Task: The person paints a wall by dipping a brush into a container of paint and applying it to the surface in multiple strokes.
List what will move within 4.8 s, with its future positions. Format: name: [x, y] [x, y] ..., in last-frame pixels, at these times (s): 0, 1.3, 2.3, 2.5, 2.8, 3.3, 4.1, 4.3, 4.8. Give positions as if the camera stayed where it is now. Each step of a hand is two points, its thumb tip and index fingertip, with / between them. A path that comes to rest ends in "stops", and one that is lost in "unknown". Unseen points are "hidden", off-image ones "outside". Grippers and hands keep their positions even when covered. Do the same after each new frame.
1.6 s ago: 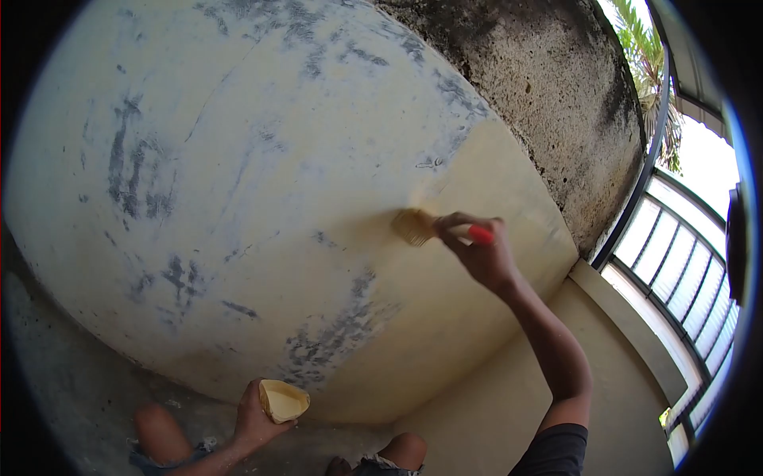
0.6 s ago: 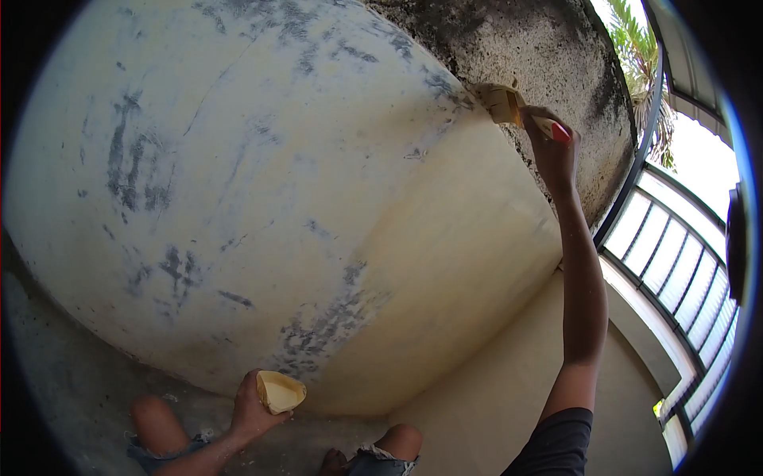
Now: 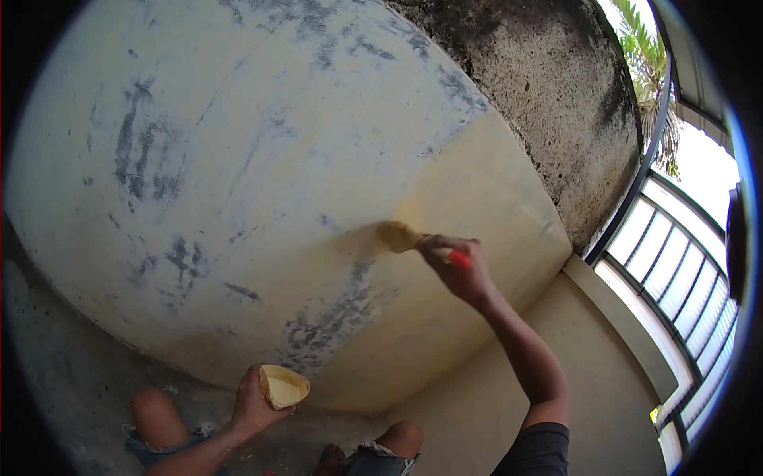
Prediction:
wooden paintbrush with red tip: [421, 242] [499, 222] [480, 256] [375, 355] [464, 285] [526, 243] [567, 225] [567, 236] [564, 239]
right hand: [426, 255]/[421, 247] [493, 238]/[491, 229] [476, 271]/[474, 265] [383, 361]/[379, 356] [471, 294]/[468, 292] [522, 259]/[520, 255] [570, 228]/[570, 224] [562, 245]/[562, 242] [561, 248]/[561, 247]

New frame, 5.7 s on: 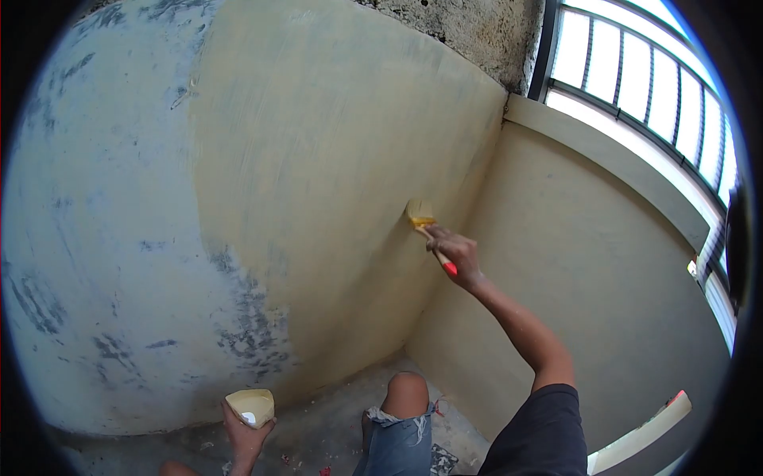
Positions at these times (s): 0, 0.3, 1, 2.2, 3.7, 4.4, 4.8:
wooden paintbrush with red tip: [428, 233] [516, 135] [398, 312] [265, 396] [277, 378] stops
small plastic paint container: [250, 407] [252, 408] [255, 405] [266, 416] [237, 406] stops
right hand: [441, 235]/[439, 233] [513, 145]/[512, 143] [400, 317]/[402, 315] [269, 400]/[263, 393] [281, 367]/[276, 366] stops

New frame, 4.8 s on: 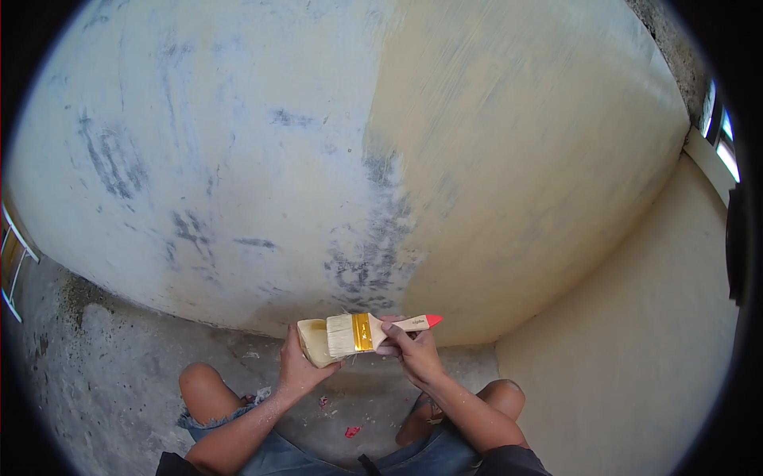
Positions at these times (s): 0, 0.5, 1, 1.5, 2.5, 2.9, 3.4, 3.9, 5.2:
wooden paintbrush with red tip: [377, 331] [379, 334] [382, 339] [430, 302] [481, 73] [349, 310] [431, 125] [382, 138] [353, 317]
small plastic paint container: [315, 343] [315, 345] [314, 344] [311, 341] [270, 344] [261, 344] [260, 345] [266, 347] [269, 348]
left hand: [342, 360]/[312, 326] [344, 364]/[317, 329] [342, 364]/[318, 325] [332, 360]/[304, 326] [295, 367]/[254, 327] [286, 367]/[245, 326] [282, 368]/[240, 324] [287, 371]/[247, 327] [292, 372]/[252, 330]
right hand: [388, 323]/[382, 318] [391, 326]/[383, 321] [390, 332]/[384, 328] [443, 305]/[436, 292] [472, 105]/[462, 81] [363, 309]/[344, 296] [440, 147]/[416, 123] [396, 146]/[382, 129] [372, 317]/[358, 306]

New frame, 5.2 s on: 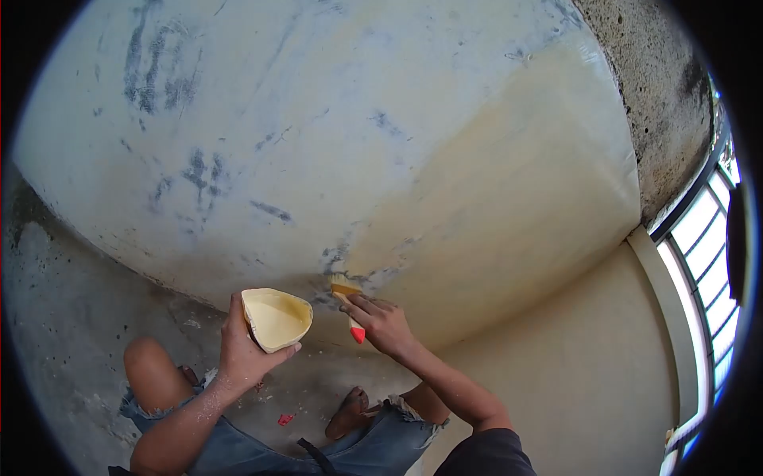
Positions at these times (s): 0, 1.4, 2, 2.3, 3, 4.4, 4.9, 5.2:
wooden paintbrush with red tip: [349, 303] [450, 263] [587, 185] [448, 260] [578, 128] [633, 26] [365, 244] [480, 235]
small plastic paint container: [275, 319] [286, 319] [292, 320] [286, 318] [288, 315] [281, 311] [280, 321] [281, 323]
left hand: [295, 346]/[261, 298] [304, 344]/[275, 301] [311, 346]/[283, 303] [307, 344]/[275, 301] [310, 341]/[276, 298] [305, 341]/[270, 296] [302, 348]/[269, 306] [304, 350]/[270, 308]
right hand: [366, 306]/[357, 295] [447, 276]/[443, 268] [580, 194]/[583, 186] [451, 276]/[447, 267] [571, 156]/[572, 139] [630, 31]/[627, 21] [363, 272]/[364, 257] [481, 247]/[476, 242]

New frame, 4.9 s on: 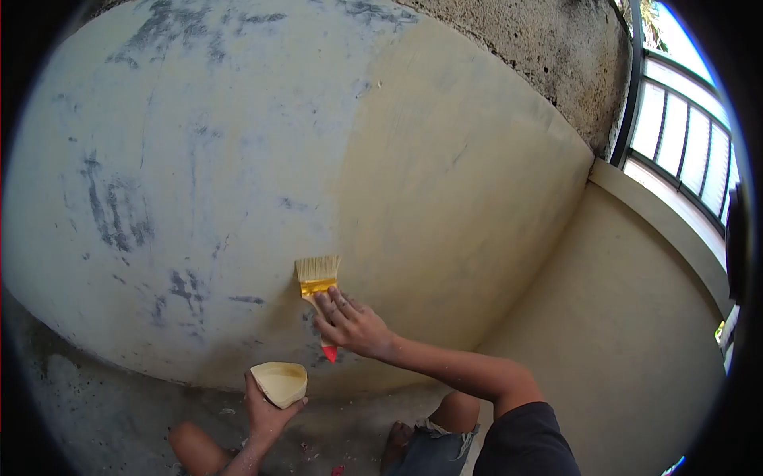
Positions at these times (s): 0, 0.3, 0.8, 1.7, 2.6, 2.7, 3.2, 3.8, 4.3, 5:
wooden paintbrush with red tip: [321, 302] [406, 259] [460, 192] [548, 173] [401, 343] [400, 337] [376, 334] [359, 350] [340, 371] [340, 368]
small plastic paint container: [279, 383] [281, 384] [281, 385] [281, 383] [298, 380] [299, 379] [310, 378] [325, 385] [324, 392] [326, 393]
left hand: [304, 400]/[267, 374] [307, 401]/[268, 375] [307, 404]/[270, 373] [307, 401]/[272, 372] [319, 398]/[289, 369] [320, 397]/[289, 369] [332, 393]/[304, 366] [341, 397]/[314, 371] [335, 402]/[309, 376] [340, 403]/[312, 376]
right hand: [328, 324]/[323, 313] [412, 268]/[406, 265] [457, 218]/[457, 211] [549, 185]/[547, 182] [402, 350]/[401, 346] [400, 344]/[399, 340] [380, 331]/[377, 325] [359, 349]/[363, 342] [339, 373]/[337, 362] [338, 374]/[337, 362]

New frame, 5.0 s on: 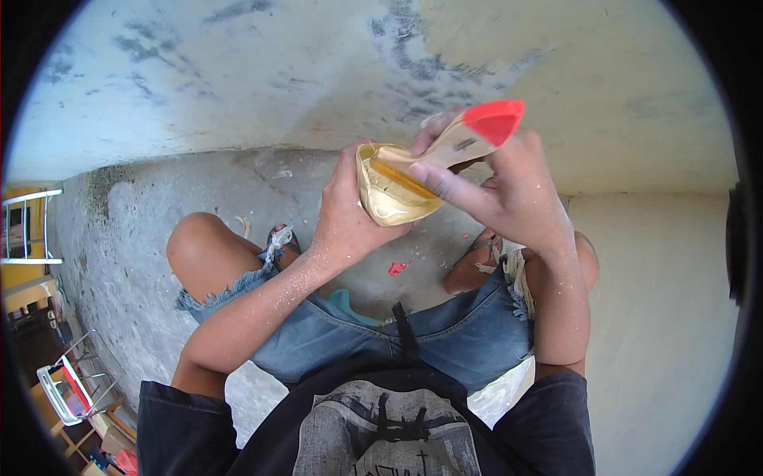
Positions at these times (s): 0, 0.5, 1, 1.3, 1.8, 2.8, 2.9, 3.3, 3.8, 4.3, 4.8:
wooden paintbrush with red tip: [429, 159] [471, 113] [527, 86] [549, 122] [503, 161] [474, 174] [474, 173] [474, 172] [482, 182] [443, 178] [417, 178]
small plastic paint container: [395, 189] [364, 155] [459, 145] [425, 185] [399, 174] [385, 185] [383, 186] [380, 189] [382, 196] [362, 206] [351, 211]
left hand: [415, 215]/[375, 150] [404, 195]/[353, 130] [471, 197]/[412, 122] [447, 226]/[399, 159] [427, 212]/[379, 145] [433, 213]/[386, 148] [435, 215]/[387, 147] [434, 217]/[384, 148] [430, 221]/[379, 147] [413, 223]/[384, 161] [402, 221]/[378, 178]
right hand: [420, 174]/[427, 140] [494, 102]/[493, 91] [569, 109]/[567, 94] [552, 136]/[552, 114] [524, 149]/[520, 147] [503, 170]/[484, 155] [508, 170]/[484, 153] [546, 171]/[512, 142] [536, 213]/[551, 174] [489, 220]/[502, 187] [648, 453]/[667, 414]

